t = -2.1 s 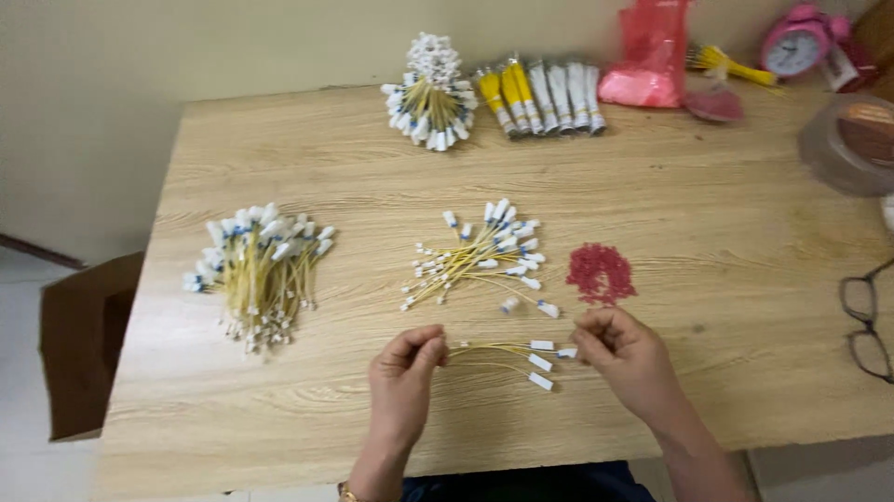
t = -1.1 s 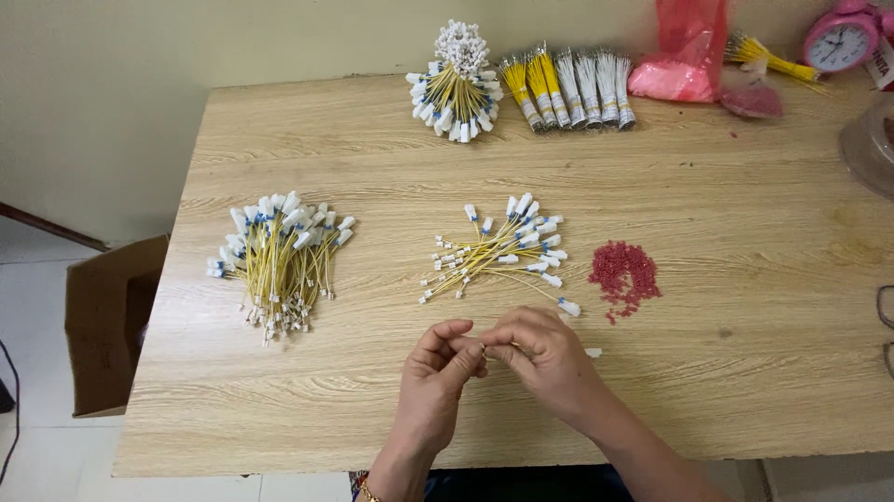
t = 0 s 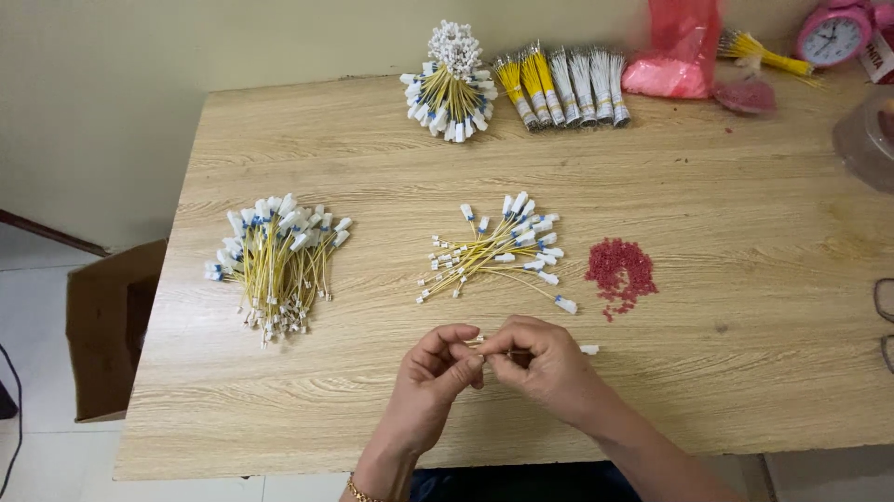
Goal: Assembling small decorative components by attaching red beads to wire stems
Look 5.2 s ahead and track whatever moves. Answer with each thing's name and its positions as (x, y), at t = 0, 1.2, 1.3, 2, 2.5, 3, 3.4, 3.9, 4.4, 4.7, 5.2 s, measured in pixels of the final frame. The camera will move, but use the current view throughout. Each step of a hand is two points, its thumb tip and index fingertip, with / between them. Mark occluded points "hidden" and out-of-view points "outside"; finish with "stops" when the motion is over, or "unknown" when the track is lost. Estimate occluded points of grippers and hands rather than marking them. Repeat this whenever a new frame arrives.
yellow wire stem with white connector: hidden hidden hidden (473, 255) (478, 253) (473, 258) (472, 273) (488, 301) (500, 336) stops
left hand: (478, 361)/(474, 334) (471, 247)/(466, 248) (470, 251)/(466, 247) (432, 259)/(431, 253) (432, 260)/(430, 254) (425, 257)/(418, 245) (420, 294)/(420, 282) (443, 318)/(443, 309) (455, 330)/(455, 323) (464, 342)/(459, 333) (457, 338)/(463, 331)
right hand: (491, 358)/(479, 356) (634, 323)/(627, 310) (633, 323)/(626, 311) (622, 323)/(619, 312) (619, 331)/(617, 317) (618, 318)/(625, 320) (617, 322)/(620, 319) (623, 323)/(622, 324) (525, 352)/(520, 339) (498, 343)/(496, 341) (499, 344)/(496, 332)

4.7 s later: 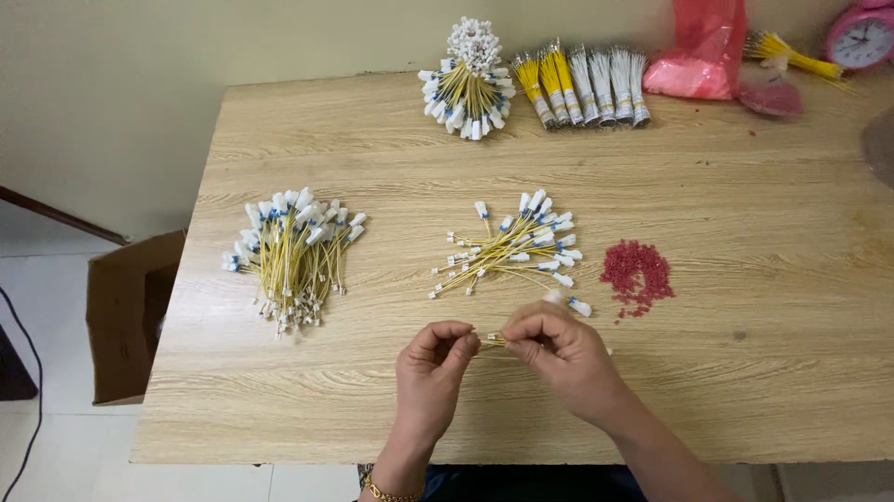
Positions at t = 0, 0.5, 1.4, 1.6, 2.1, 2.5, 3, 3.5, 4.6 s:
yellow wire stem with white connector: (508, 329) (510, 336) (519, 337) (519, 338) (519, 344) (519, 340) (524, 340) (522, 337) (515, 340)
left hand: (475, 339)/(469, 331) (467, 335)/(474, 329) (489, 342)/(479, 326) (489, 342)/(480, 327) (485, 340)/(479, 323) (486, 341)/(482, 324) (487, 343)/(480, 324) (482, 342)/(474, 321) (447, 273)/(444, 268)
right hand: (509, 342)/(507, 340) (510, 343)/(507, 331) (498, 340)/(494, 329) (499, 341)/(497, 337) (499, 343)/(497, 338) (495, 345)/(491, 340) (501, 345)/(496, 341) (499, 341)/(491, 336) (613, 338)/(599, 319)

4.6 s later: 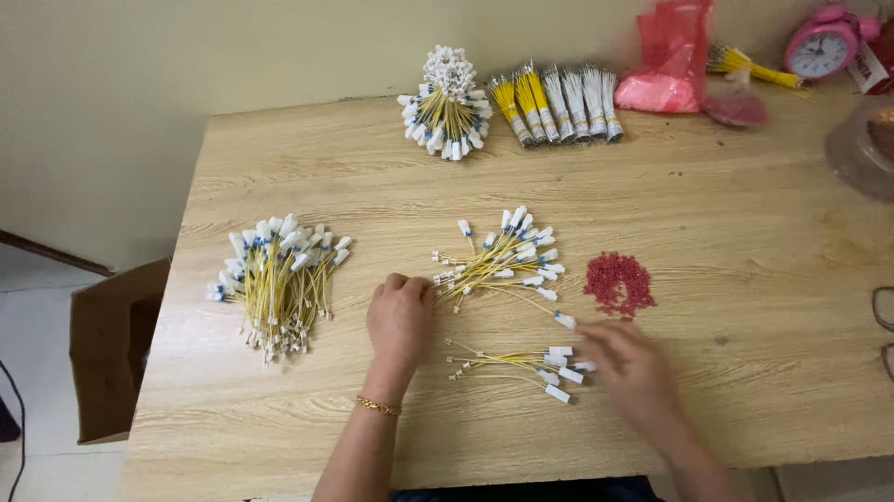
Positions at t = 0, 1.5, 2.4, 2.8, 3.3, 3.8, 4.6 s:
yellow wire stem with white connector: (472, 279) (505, 360) (491, 355) (488, 359) (494, 359) (500, 362) (504, 365)
left hand: (429, 292)/(426, 287) (457, 342)/(459, 329) (449, 343)/(442, 336) (462, 352)/(453, 339) (467, 356)/(459, 338) (474, 358)/(467, 340) (479, 367)/(476, 348)
right hand: (594, 350)/(579, 332) (553, 362)/(544, 357) (483, 358)/(479, 352) (474, 357)/(464, 350) (477, 361)/(473, 355) (486, 363)/(484, 358) (486, 372)/(480, 368)

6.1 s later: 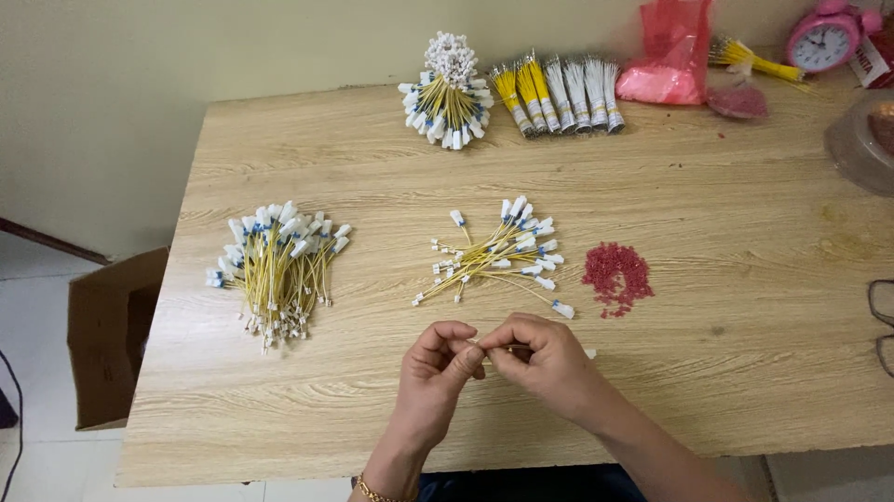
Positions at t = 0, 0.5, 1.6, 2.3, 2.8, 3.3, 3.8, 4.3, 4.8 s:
yellow wire stem with white connector: (508, 347) (492, 336) (509, 338) (509, 338) (509, 338) (509, 338) hidden hidden hidden
yellow wire stem with white connector: hidden hidden (485, 268) (498, 327) (506, 327) (507, 326) (505, 331) (510, 360) (498, 340)
left hand: (479, 351)/(473, 336) (451, 322)/(452, 320) (451, 297)/(452, 282) (454, 329)/(455, 321) (462, 330)/(464, 321) (461, 328)/(464, 319) (458, 329)/(459, 321) (463, 339)/(462, 329) (473, 349)/(461, 333)
right hand: (492, 351)/(480, 350) (477, 345)/(464, 334) (624, 328)/(614, 320) (626, 325)/(624, 324) (618, 322)/(622, 327) (624, 327)/(627, 325) (627, 327)/(627, 327) (509, 346)/(503, 335) (483, 339)/(474, 334)

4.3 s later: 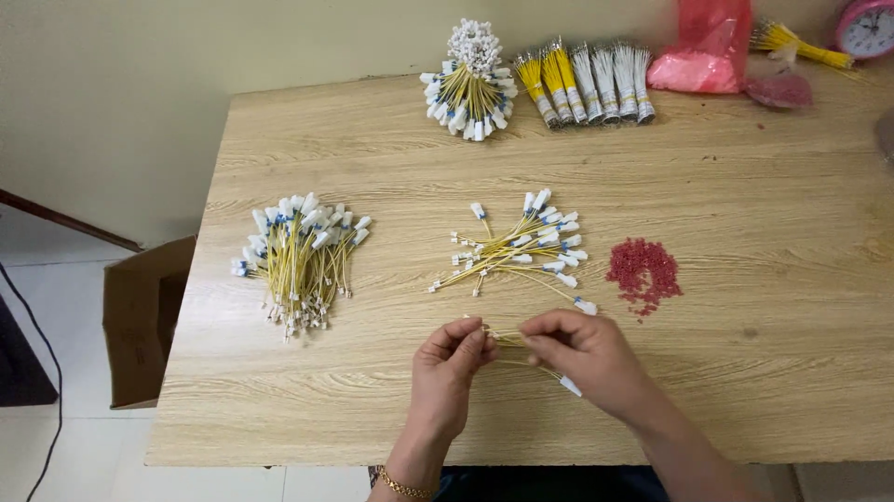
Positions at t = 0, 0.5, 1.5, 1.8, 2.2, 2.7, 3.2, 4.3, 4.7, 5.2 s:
yellow wire stem with white connector: (528, 358) (516, 338) (511, 340) (511, 341) (512, 342) (512, 342) (522, 339) (508, 343) (497, 330) (532, 342)
left hand: (481, 336)/(480, 325) (491, 345)/(479, 329) (485, 337)/(470, 322) (485, 339)/(474, 327) (489, 341)/(477, 329) (490, 342)/(479, 333) (494, 348)/(483, 334) (487, 348)/(479, 342) (468, 308)/(468, 299) (487, 268)/(478, 273)
right hand: (527, 344)/(521, 333) (501, 337)/(492, 331) (502, 342)/(497, 332) (501, 342)/(495, 331) (504, 349)/(496, 338) (509, 347)/(499, 336) (505, 348)/(508, 343) (497, 346)/(491, 345) (485, 338)/(476, 331) (664, 331)/(660, 321)

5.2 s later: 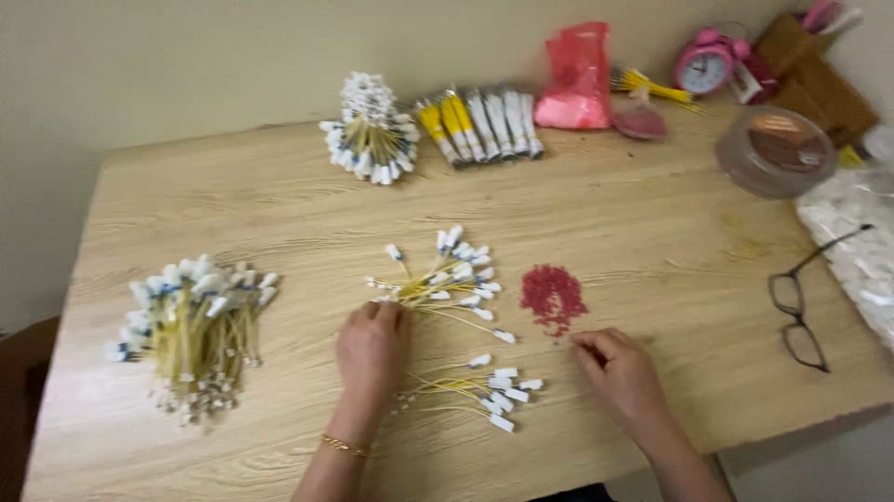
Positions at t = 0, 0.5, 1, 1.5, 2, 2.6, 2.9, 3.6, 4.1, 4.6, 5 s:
yellow wire stem with white connector: (430, 297) (427, 301) (431, 377) (430, 392) (432, 395) (437, 393) (437, 391) (445, 389) (440, 371) stops
left hand: (403, 314)/(395, 319) (390, 321)/(386, 320) (372, 380)/(372, 374) (390, 392)/(391, 382) (410, 406)/(399, 387) (422, 415)/(413, 392) (419, 417)/(410, 391) (414, 408)/(411, 385) (355, 335)/(358, 333) (356, 347)/(346, 346) (364, 350)/(361, 346)
right hand: (576, 351)/(571, 342) (555, 348)/(561, 344) (534, 366)/(534, 365) (445, 401)/(437, 392) (423, 409)/(415, 403) (427, 415)/(428, 413) (426, 419)/(422, 413) (422, 404)/(409, 400) (559, 357)/(550, 344) (566, 350)/(557, 339) (546, 346)/(549, 334)

